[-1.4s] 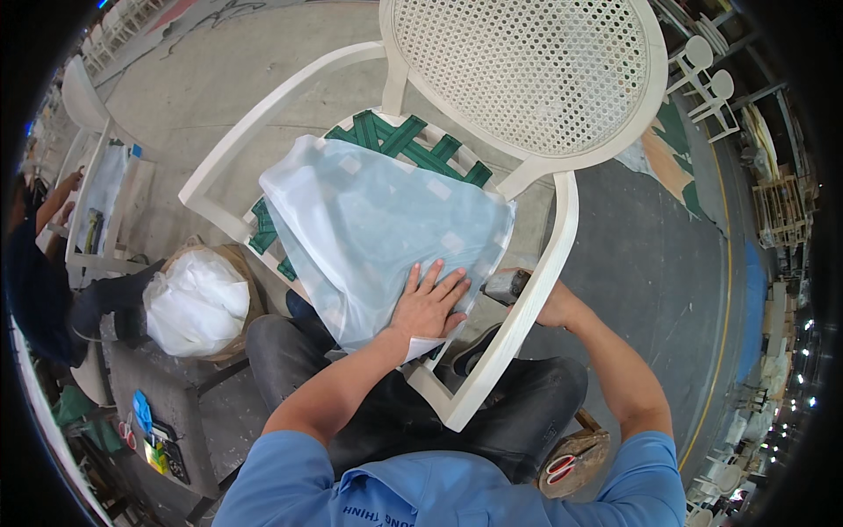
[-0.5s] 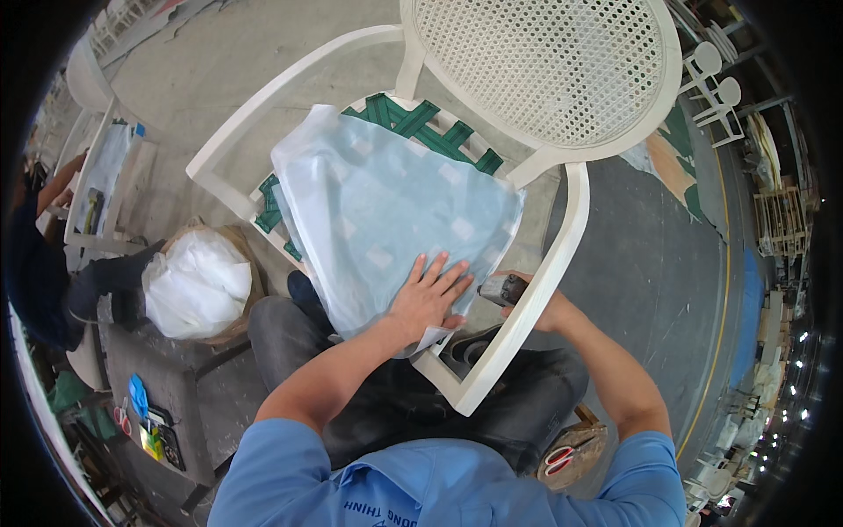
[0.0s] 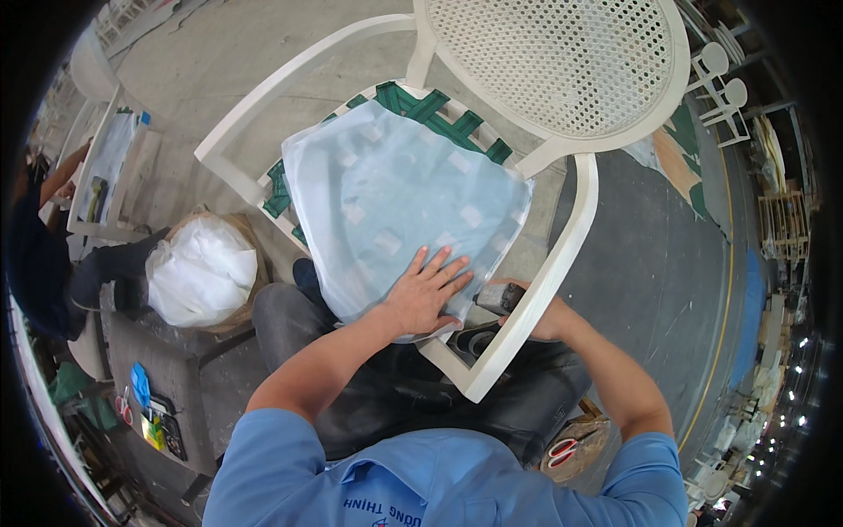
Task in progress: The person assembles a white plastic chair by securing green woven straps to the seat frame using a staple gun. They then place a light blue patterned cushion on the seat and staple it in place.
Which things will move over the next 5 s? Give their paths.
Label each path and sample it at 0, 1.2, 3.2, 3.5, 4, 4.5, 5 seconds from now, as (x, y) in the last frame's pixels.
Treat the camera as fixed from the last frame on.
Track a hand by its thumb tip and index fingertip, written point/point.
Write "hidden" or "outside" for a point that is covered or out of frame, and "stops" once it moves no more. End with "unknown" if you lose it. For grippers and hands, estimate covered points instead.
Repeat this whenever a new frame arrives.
white cane-back armchair: (461, 109) (461, 109) (461, 109) (461, 109) (461, 109) (461, 112) (488, 93)
translucent light blue fabric sheet: (406, 213) hidden hidden (400, 214) (399, 214) (396, 217) (449, 183)
gray pneumatic staple gun: (501, 299) (482, 328) (475, 346) (473, 348) (481, 342) (576, 302) (649, 357)
right hand: (502, 324)/(493, 284) (487, 348)/(471, 308) (480, 363)/(453, 324) (484, 356)/(455, 328) (499, 349)/(462, 327) (574, 319)/(574, 281) (629, 365)/(642, 331)

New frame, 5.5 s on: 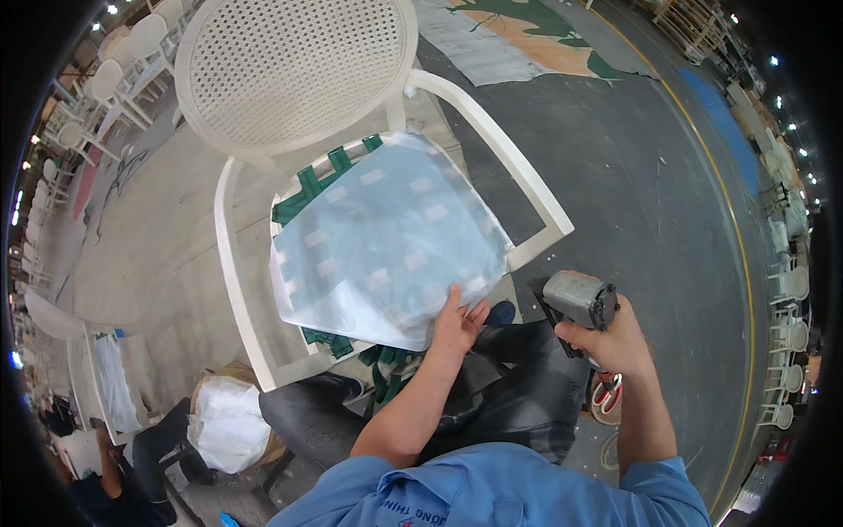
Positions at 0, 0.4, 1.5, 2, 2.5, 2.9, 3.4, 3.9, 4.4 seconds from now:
gray pneumatic staple gun: (577, 307) (572, 300) (533, 277) (532, 278) (530, 273) (526, 273) (530, 278) (507, 285) (492, 295)
left hand: (455, 283)/(465, 288) (427, 342)/(435, 343) (493, 290)/(504, 275) (492, 291)/(501, 277) (410, 291)/(401, 265) (345, 264)/(333, 241) (417, 288)/(409, 257) (421, 290)/(414, 258) (420, 304)/(416, 270)
right hand: (558, 330)/(563, 284) (556, 320)/(558, 284) (515, 286)/(523, 284) (514, 289)/(523, 289) (513, 288)/(524, 278) (511, 285)/(521, 280) (513, 291)/(520, 291) (490, 298)/(500, 300) (473, 308)/(482, 308)

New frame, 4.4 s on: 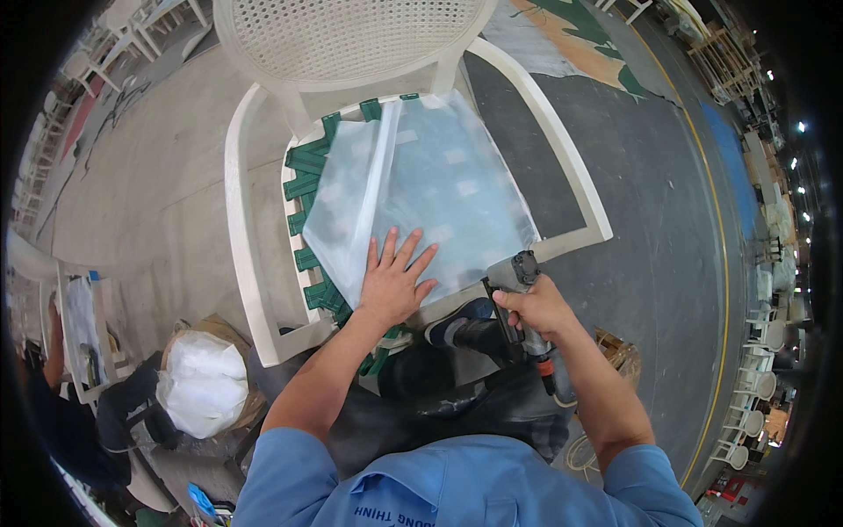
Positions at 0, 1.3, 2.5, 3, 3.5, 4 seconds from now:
translucent light blue fabric sheet: (419, 200) (410, 201) (403, 207) (403, 214) (402, 210) (397, 209)
gray pneumatic staple gun: (514, 285) (456, 304) (448, 301) (448, 302) (441, 308) (405, 315)
left hand: (434, 281)/(435, 245) (400, 277)/(396, 244) (344, 295)/(352, 299) (418, 359)/(397, 331) (379, 337)/(367, 296) (380, 333)/(367, 297)
right hand: (494, 294)/(501, 296) (437, 316)/(444, 318) (426, 319)/(436, 301) (425, 321)/(436, 304) (419, 325)/(429, 321) (388, 336)/(398, 321)

